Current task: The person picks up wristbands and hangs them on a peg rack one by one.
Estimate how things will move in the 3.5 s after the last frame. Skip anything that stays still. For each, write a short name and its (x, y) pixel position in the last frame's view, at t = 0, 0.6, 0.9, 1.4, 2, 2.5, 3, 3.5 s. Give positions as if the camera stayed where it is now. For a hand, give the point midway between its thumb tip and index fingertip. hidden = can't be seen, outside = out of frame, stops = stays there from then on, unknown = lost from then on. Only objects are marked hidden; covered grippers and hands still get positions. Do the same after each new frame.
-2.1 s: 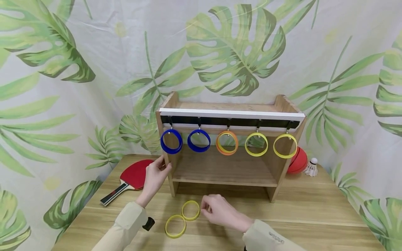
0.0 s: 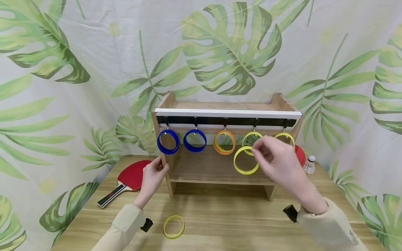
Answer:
yellow wristband: (246, 160) (255, 143) stops
yellow wristband: (174, 227) (174, 227) (174, 227) (174, 227) (174, 227) (174, 227) (189, 221) (228, 187)
right hand: (246, 152) (252, 134) (253, 135) (207, 187) (180, 217) (176, 218) (186, 208) (224, 179)

